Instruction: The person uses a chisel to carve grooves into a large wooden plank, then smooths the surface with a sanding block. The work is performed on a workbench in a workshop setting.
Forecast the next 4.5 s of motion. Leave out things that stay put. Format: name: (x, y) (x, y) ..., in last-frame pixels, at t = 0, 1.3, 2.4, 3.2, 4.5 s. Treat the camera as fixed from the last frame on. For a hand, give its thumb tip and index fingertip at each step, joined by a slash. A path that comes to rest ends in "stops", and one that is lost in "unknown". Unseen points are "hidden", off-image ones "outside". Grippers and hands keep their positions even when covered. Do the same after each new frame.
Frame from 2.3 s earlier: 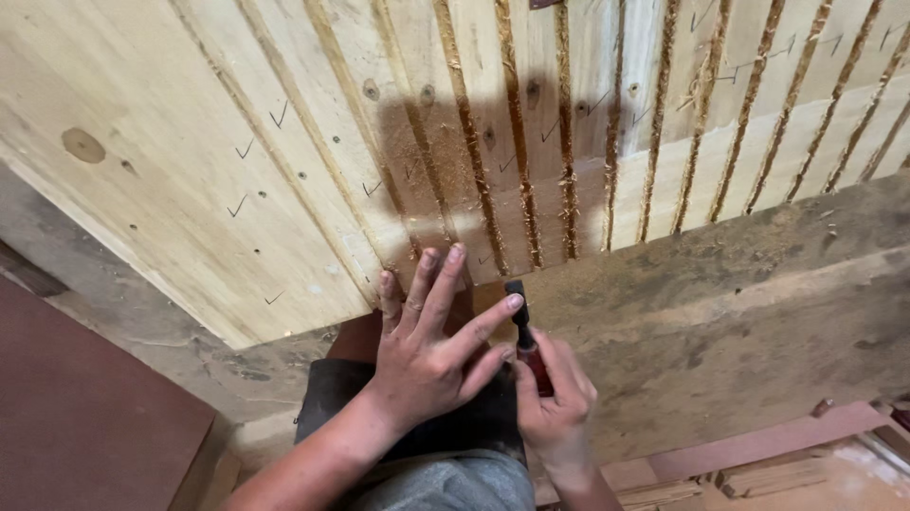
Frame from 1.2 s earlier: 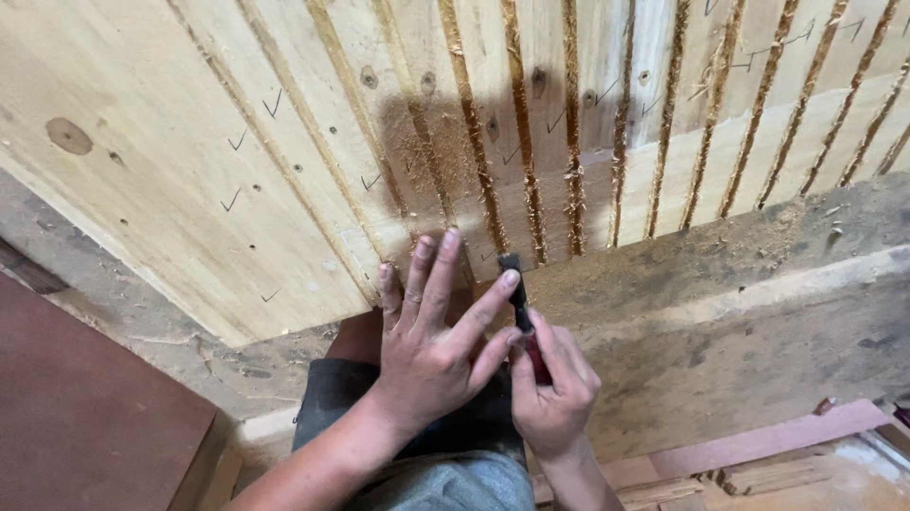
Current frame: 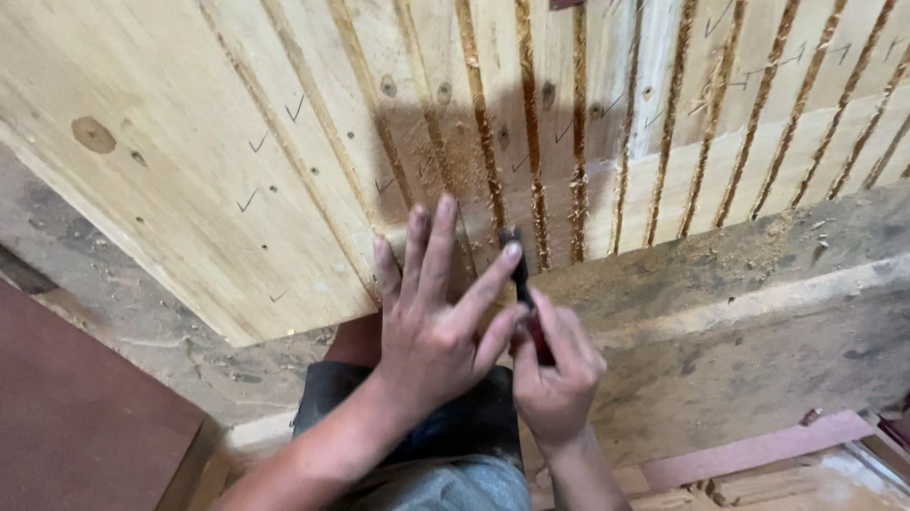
red-handled chisel: (526, 304) (527, 319) (525, 275) (516, 336) (516, 305)
left hand: (523, 305)/(516, 244) (518, 311)/(516, 257) (520, 283)/(510, 222) (517, 328)/(513, 269) (516, 298)/(503, 240)
right hand: (526, 323)/(533, 287) (520, 332)/(534, 302) (522, 314)/(530, 276) (510, 353)/(528, 317) (510, 329)/(522, 294)

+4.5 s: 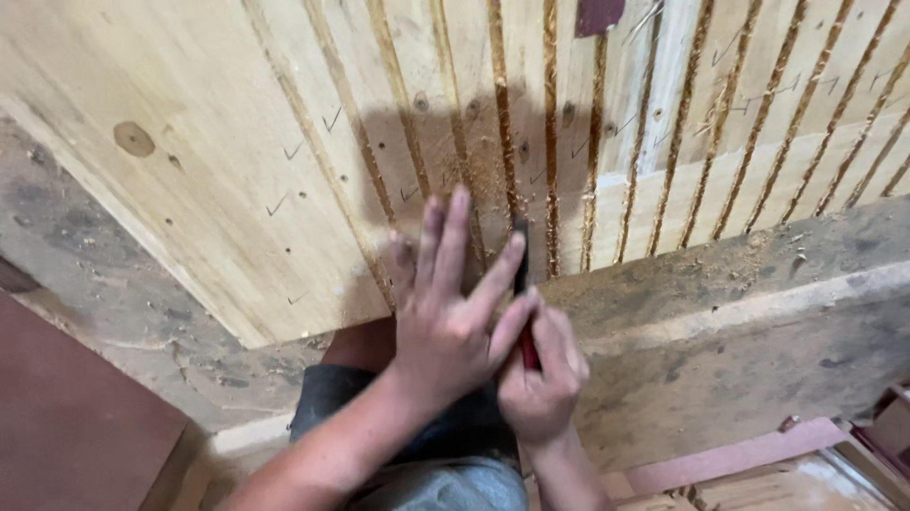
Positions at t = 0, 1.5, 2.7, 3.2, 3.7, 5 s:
red-handled chisel: (523, 305) outside stops
maroon sanding block: (599, 14) outside (554, 214) (554, 189) (554, 126) (563, 123)
left hand: (529, 295)/(518, 238) (522, 238)/(520, 181) outside (374, 1)/outside outside outside
right hand: (518, 327)/(532, 293) outside (561, 204)/(563, 210) (558, 173)/(556, 175) (563, 143)/(555, 152) (570, 164)/(561, 172)

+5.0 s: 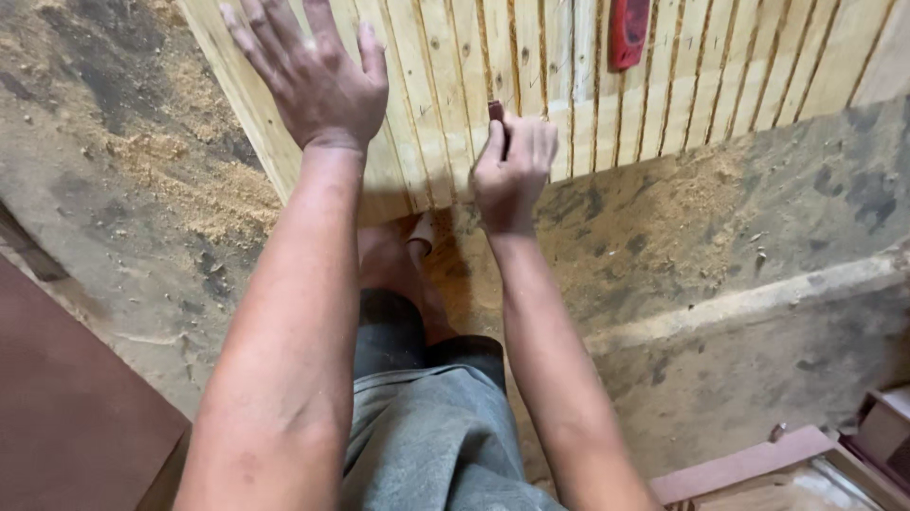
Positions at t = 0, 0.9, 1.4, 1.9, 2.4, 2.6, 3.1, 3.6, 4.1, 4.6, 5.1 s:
maroon sanding block: (499, 125) (490, 164) (493, 139) (494, 79) (497, 108) (498, 149) (496, 134) (495, 115) (488, 69) (475, 4) outside
left hand: (360, 26)/outside (353, 22)/outside (355, 18)/outside (356, 17)/outside (361, 11)/outside (356, 8)/outside (359, 16)/outside (361, 15)/outside (356, 17)/outside (353, 17)/outside (347, 16)/outside
right hand: (502, 147)/(497, 154) (490, 138)/(486, 147) (498, 124)/(490, 128) (498, 104)/(489, 111) (500, 97)/(491, 103) (500, 134)/(496, 140) (497, 118)/(492, 112) (497, 105)/(489, 102) (493, 55)/(487, 48) (485, 12)/(471, 16) outside

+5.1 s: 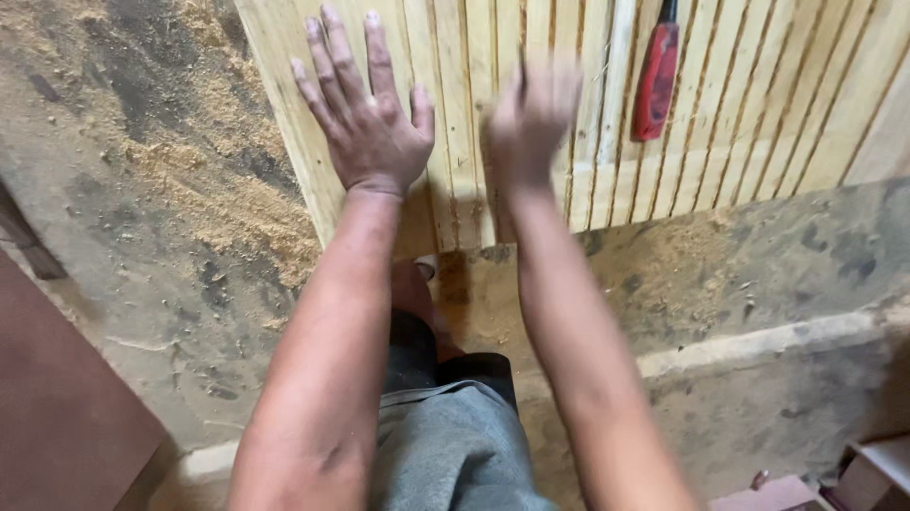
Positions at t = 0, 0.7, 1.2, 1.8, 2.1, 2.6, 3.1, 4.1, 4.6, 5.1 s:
maroon sanding block: (520, 78) (521, 34) (532, 92) (529, 192) (531, 102) (533, 159) (534, 188) (536, 201) (538, 213) (535, 213)
right hand: (523, 80)/(510, 82) (525, 67)/(517, 60) (531, 104)/(526, 97) (533, 182)/(526, 178) (532, 123)/(523, 123) (535, 161)/(526, 165) (541, 180)/(526, 190) (535, 191)/(527, 201) (540, 203)/(530, 209) (537, 201)/(531, 207)

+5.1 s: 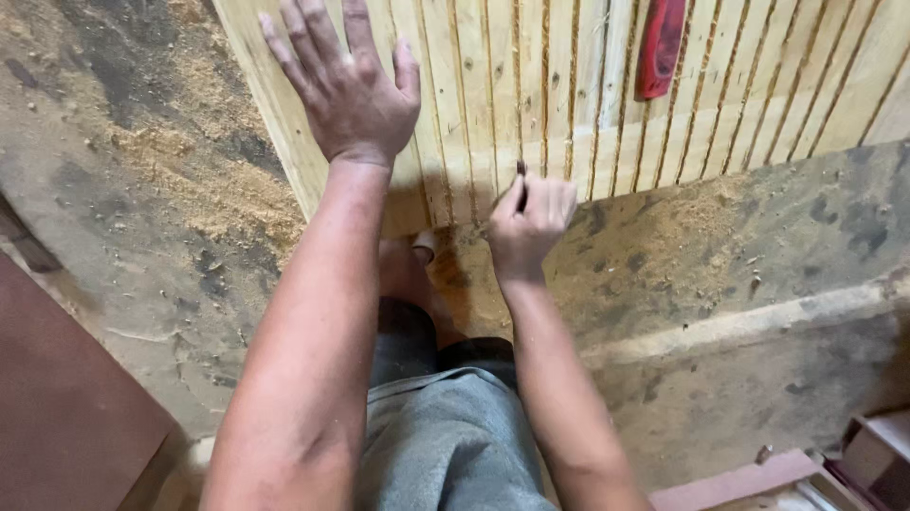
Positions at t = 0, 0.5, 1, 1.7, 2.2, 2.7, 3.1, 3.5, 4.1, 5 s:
maroon sanding block: (522, 187) (526, 166) (526, 171) (520, 61) (543, 231) (538, 182) (531, 183) (531, 186) (532, 179) (528, 163)
right hand: (524, 175)/(518, 182) (533, 160)/(523, 167) (537, 159)/(524, 169) (525, 83)/(518, 78) (542, 233)/(546, 233) (537, 185)/(536, 189) (530, 186)/(532, 192) (533, 180)/(532, 182) (535, 168)/(532, 170) (535, 146)/(525, 154)

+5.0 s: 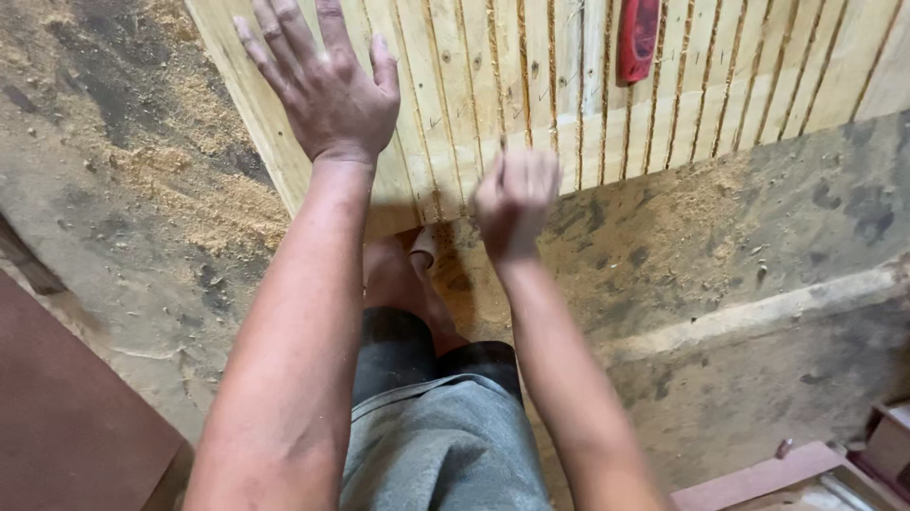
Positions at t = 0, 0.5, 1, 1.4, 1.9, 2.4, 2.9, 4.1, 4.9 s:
maroon sanding block: (502, 165) (504, 150) (504, 151) (504, 152) (520, 149) (512, 166) (515, 167) outside outside
right hand: (509, 147)/(498, 156) (502, 127)/(494, 134) unknown

